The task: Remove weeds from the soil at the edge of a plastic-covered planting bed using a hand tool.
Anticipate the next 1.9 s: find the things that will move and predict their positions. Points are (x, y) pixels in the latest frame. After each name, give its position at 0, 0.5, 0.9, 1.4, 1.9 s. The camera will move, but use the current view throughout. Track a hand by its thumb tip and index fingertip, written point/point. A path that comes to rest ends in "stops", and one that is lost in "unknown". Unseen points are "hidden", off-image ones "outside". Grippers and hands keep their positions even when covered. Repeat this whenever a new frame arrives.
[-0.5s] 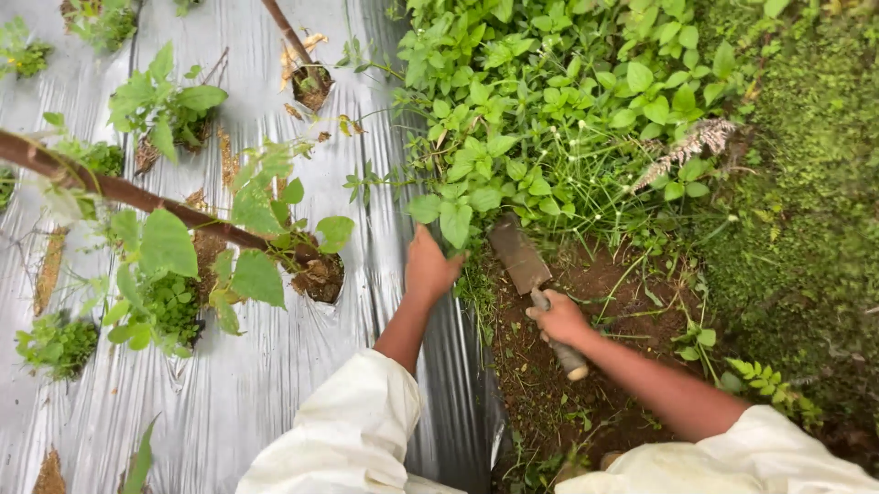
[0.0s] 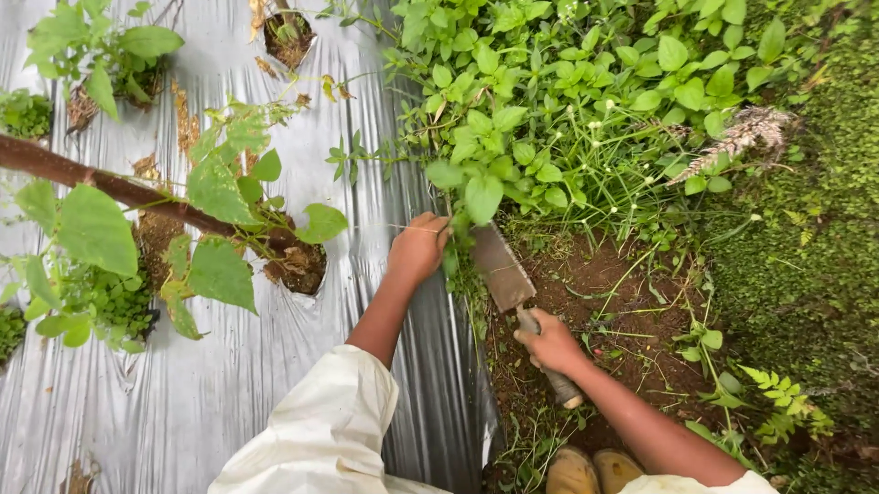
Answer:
cleaver-like weeding knife with wooden handle: (516, 299) (513, 304) (520, 302) (523, 310) (569, 294)
broad-leaved green weed sprig: (470, 191) (470, 191) (482, 203) (492, 218) (518, 274)
left hand: (452, 232)/(451, 221) (468, 245)/(459, 225) (481, 252)/(451, 202) (471, 223)/(466, 193) (436, 214)/(431, 199)
right hand: (520, 332)/(525, 325) (512, 339)/(520, 322) (518, 335)/(526, 313) (522, 339)/(528, 318) (553, 326)/(556, 320)

